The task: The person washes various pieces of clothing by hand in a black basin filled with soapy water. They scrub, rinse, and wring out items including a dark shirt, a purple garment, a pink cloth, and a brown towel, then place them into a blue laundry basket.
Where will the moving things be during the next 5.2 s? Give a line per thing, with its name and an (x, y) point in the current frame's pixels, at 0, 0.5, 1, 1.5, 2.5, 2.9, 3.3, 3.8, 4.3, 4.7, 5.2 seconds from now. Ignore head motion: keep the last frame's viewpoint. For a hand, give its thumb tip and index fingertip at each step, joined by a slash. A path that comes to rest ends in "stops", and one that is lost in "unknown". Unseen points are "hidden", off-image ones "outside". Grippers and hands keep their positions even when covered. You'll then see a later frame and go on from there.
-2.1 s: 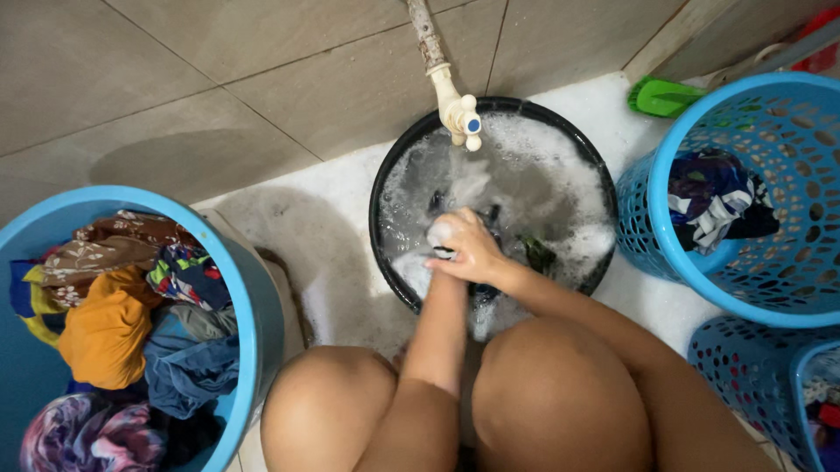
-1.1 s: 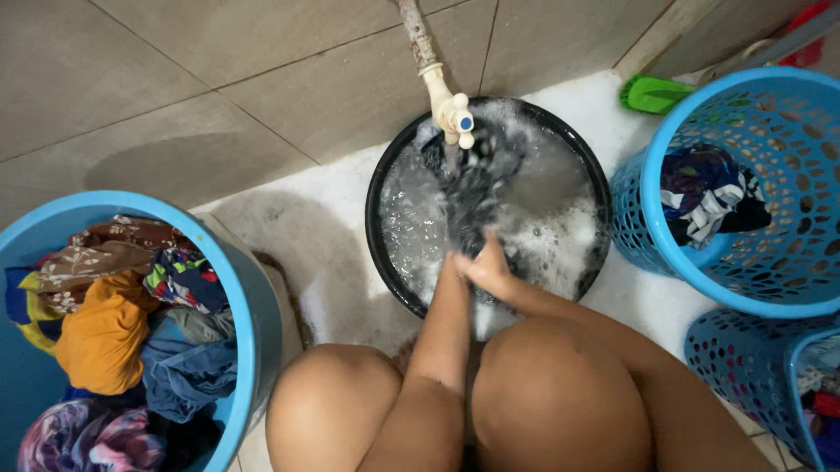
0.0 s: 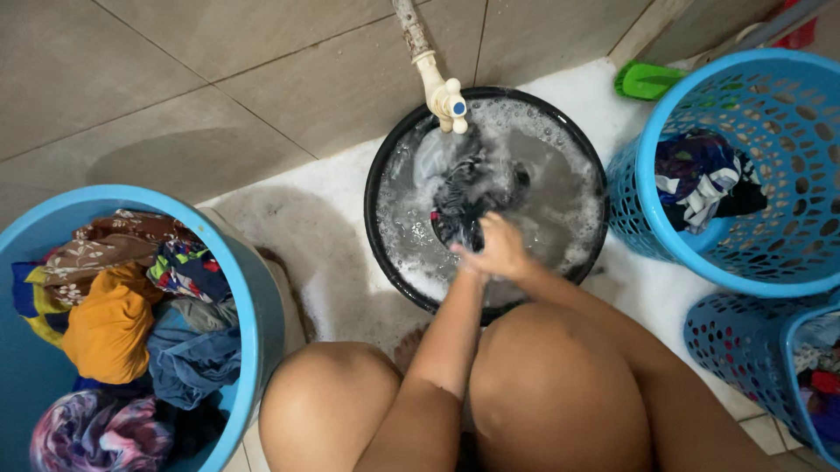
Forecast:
black shirt with red and grey print: (466, 203) (466, 190) (542, 209) (493, 219) (482, 196) (498, 225) (541, 242) (494, 232) (515, 202) (623, 198) (559, 206)
left hand: (485, 211)/(504, 221) (434, 169)/(434, 160) (451, 230)/(437, 233) (411, 201)/(404, 201) (453, 253)/(444, 240) (441, 205)/(439, 215) (562, 234)/(599, 190) (499, 242)/(494, 205) (507, 259)/(498, 178) (504, 178)/(488, 145) (579, 241)/(574, 165)
right hand: (458, 252)/(471, 236) (479, 198)/(476, 175) (501, 201)/(506, 197) (566, 184)/(558, 174) (524, 248)/(517, 235) (566, 211)/(542, 207) (584, 271)/(616, 202) (509, 229)/(505, 212) (537, 174)/(527, 169) outside (552, 204)/(510, 206)

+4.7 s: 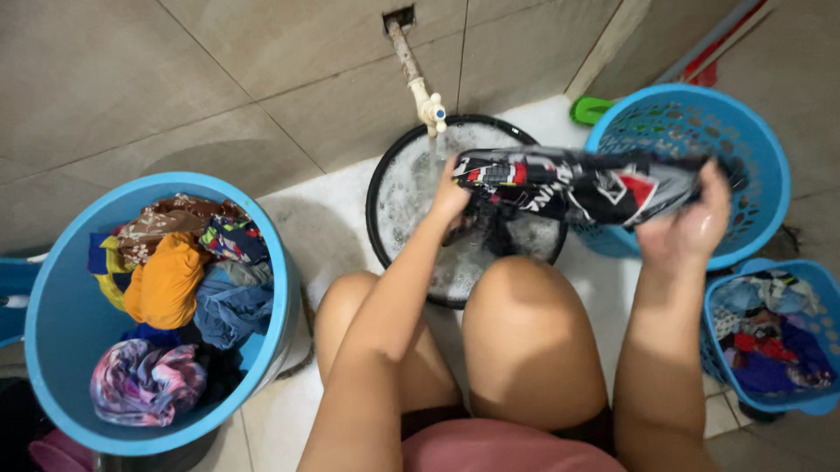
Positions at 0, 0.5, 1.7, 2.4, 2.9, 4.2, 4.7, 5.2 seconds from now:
black shirt with red and grey print: (571, 187) (525, 198) (490, 185) (498, 238) (634, 204) (635, 218) stops
purple garment with yellow print: (781, 364) (781, 364) (781, 364) (781, 364) (781, 364) (767, 337) (695, 295) (494, 198)
light blue patterned garment: (759, 299) (759, 299) (759, 299) (759, 299) (759, 299) (755, 301) (772, 241) (473, 212)
left hand: (481, 175)/(468, 153) (530, 201)/(523, 148) (486, 159)/(489, 143) (524, 186)/(526, 179) (584, 173)/(598, 167) (686, 287)/(682, 278) (705, 175)/(689, 205) (448, 212)/(424, 200)
right hand: (705, 165)/(686, 151) (517, 193)/(486, 196) (547, 173)/(538, 161) (496, 256)/(488, 234) (700, 208)/(673, 185) (717, 311)/(720, 315) (719, 262)/(716, 240) (498, 226)/(495, 209)

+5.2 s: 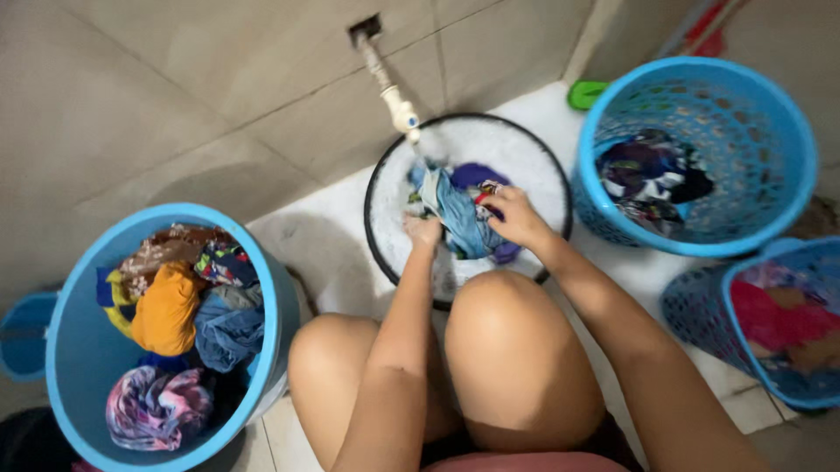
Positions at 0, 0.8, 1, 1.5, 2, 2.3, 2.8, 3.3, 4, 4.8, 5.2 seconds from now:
purple garment with yellow print: (483, 190) (462, 207) (452, 199) (450, 184) (470, 220) (438, 207) (475, 180) (512, 193) (479, 191) (458, 202) (462, 167)
light blue patterned garment: (453, 210) (396, 210) (438, 218) stops
left hand: (441, 207)/(417, 196) (448, 246)/(435, 233) (451, 216)/(444, 199) (425, 186)/(420, 182) (456, 230)/(457, 227) (423, 184)/(440, 190) (465, 176)/(476, 177) (500, 184)/(497, 179) (472, 160)/(473, 155) (460, 188)/(464, 180) (466, 174)/(474, 170)
right hand: (491, 218)/(487, 200) (480, 237)/(482, 224) (478, 211)/(479, 201) (494, 193)/(494, 160) (502, 230)/(502, 228) (444, 214)/(444, 220) (480, 166)/(494, 163) (617, 175)/(583, 174) (492, 206)/(505, 183) (454, 204)/(455, 198) (451, 178)/(466, 181)

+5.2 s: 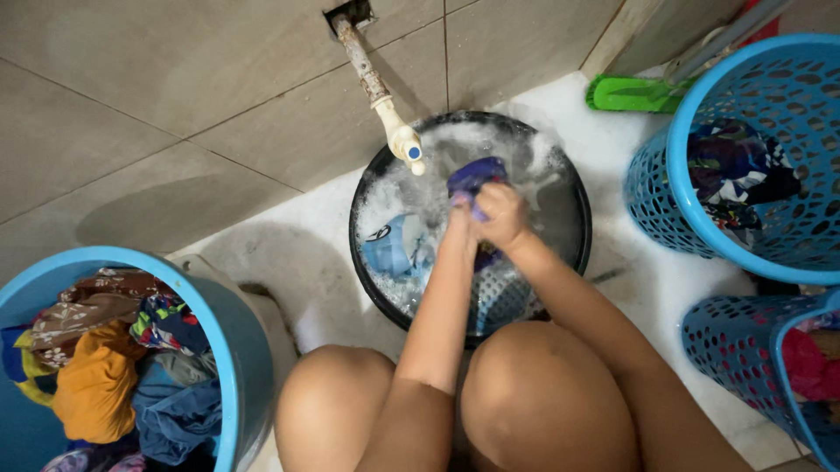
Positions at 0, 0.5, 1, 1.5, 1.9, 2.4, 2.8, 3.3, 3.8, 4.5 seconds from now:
purple garment with yellow print: (478, 190) (473, 174) (462, 179) (469, 171) (464, 190) (469, 206) (462, 210) (479, 226) (501, 225) (515, 229)
left hand: (472, 180)/(481, 174) (468, 197)/(436, 193) (474, 191)/(471, 195) (476, 216)/(471, 219) (480, 214)/(485, 215) (432, 234)/(415, 222) (436, 196)/(459, 188) (461, 214)/(443, 206) (498, 168)/(508, 167) (487, 205)/(480, 180)
right hand: (462, 202)/(481, 206) (483, 206)/(513, 196) (466, 211)/(480, 201) (463, 227)/(481, 219) (441, 250)/(454, 242) (500, 214)/(516, 164) (441, 246)/(442, 227) (505, 206)/(515, 203) (507, 215)/(517, 192) (563, 224)/(561, 207)

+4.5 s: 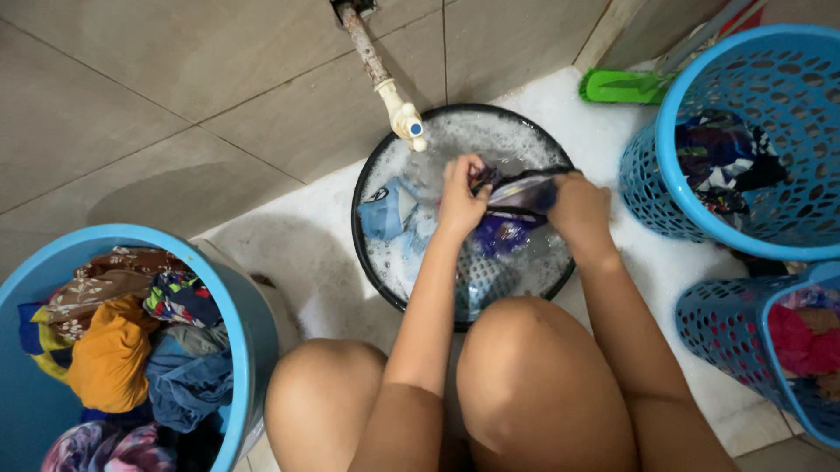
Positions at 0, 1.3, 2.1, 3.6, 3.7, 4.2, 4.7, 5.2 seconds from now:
purple garment with yellow print: (512, 210) (564, 168) (479, 189) (507, 199) (510, 197) (519, 204) (533, 183) (500, 191)
left hand: (485, 186)/(477, 161) (551, 196)/(546, 176) (458, 239)/(452, 230) (503, 268)/(484, 199) (496, 261)/(480, 206) (502, 265)/(488, 246) (511, 221)/(498, 182) (506, 198)/(499, 170)
right hand: (558, 205)/(556, 189) (595, 200)/(585, 161) (519, 224)/(516, 206) (511, 232)/(508, 223) (508, 234)/(509, 224) (492, 250)/(502, 239) (575, 219)/(558, 203) (544, 274)/(574, 208)

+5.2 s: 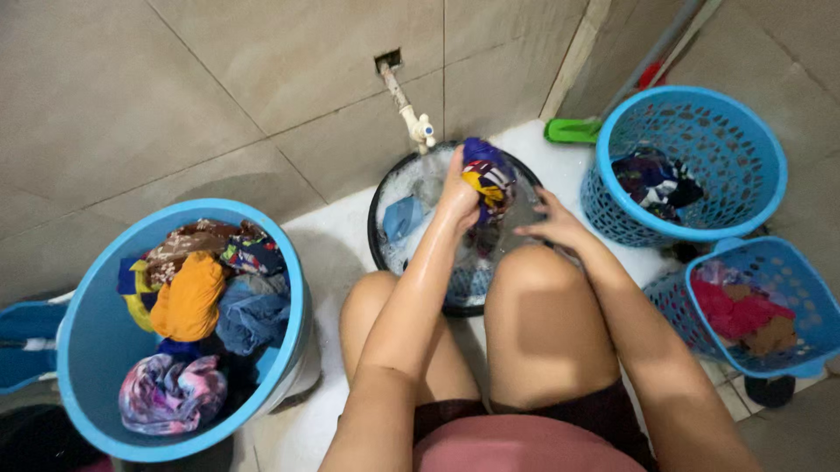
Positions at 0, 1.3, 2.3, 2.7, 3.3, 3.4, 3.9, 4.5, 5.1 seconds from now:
purple garment with yellow print: (486, 184) (487, 167) (486, 203) (626, 180) (661, 177) stops
light blue patterned garment: (413, 233) (413, 233) (413, 233) (413, 233) (413, 233) (413, 233) (422, 231) (441, 211) (443, 209)
left hand: (487, 163)/(482, 145) (466, 143)/(474, 130) (500, 181)/(502, 186) (523, 168)/(536, 166) (492, 204)/(487, 204) (461, 225)/(460, 217) (433, 248)/(424, 226) (442, 199)/(429, 203) (444, 242)/(434, 223)
right hand: (519, 232)/(539, 190) (527, 157)/(506, 155) (499, 206)/(492, 198) (681, 182)/(666, 162) (488, 182)/(483, 182) (461, 205)/(459, 202) (455, 264)/(470, 252) (428, 190)/(428, 183) (464, 241)/(472, 224)

